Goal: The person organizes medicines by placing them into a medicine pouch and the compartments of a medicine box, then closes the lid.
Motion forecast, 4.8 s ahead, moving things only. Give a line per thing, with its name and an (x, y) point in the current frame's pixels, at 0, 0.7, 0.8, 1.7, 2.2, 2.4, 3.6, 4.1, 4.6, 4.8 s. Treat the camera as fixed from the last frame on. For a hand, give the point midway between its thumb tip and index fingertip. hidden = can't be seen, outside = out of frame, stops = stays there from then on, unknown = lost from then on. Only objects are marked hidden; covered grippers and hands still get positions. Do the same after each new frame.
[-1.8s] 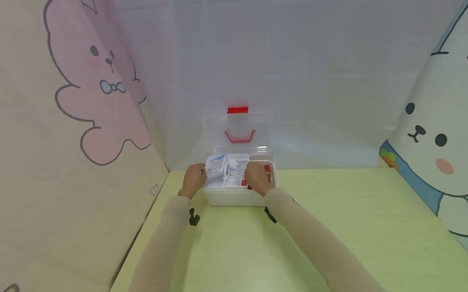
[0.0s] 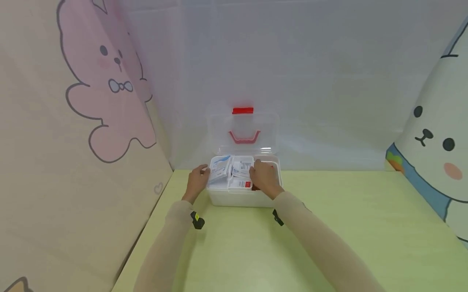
white first-aid box with clear lid: (244, 184) (244, 184) (244, 184) (245, 184) (253, 186) (259, 186) (279, 192) (281, 195) (283, 199) (283, 202)
right hand: (253, 167) (279, 157) (280, 159) (280, 165) (289, 167) unknown

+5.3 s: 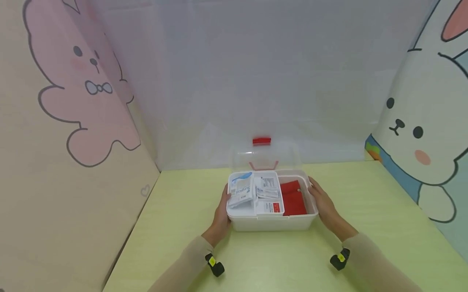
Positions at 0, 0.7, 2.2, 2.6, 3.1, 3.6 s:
white first-aid box with clear lid: (272, 202) (276, 213) stops
left hand: (228, 188) (229, 199) (227, 173) (230, 175) (231, 171) (231, 167)
right hand: (309, 181) (314, 192) (304, 172) (300, 175) (299, 172) (301, 166)

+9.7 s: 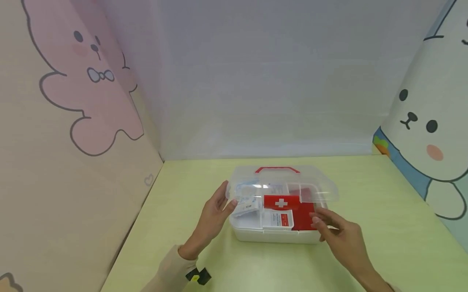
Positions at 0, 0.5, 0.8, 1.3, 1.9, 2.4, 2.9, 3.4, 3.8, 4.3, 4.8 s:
white first-aid box with clear lid: (282, 206) (281, 206) (282, 206) (282, 207) (282, 207) (282, 203) (282, 203) (282, 204) (282, 203) (281, 201) (279, 191)
left hand: (231, 191) (231, 194) (232, 197) (234, 205) (235, 209) (238, 207) (238, 210) (238, 208) (238, 208) (238, 206) (238, 196)
right hand: (312, 216) (294, 217) (294, 221) (294, 235) (293, 240) (294, 236) (294, 236) (306, 232) (327, 214) (322, 207) (318, 197)

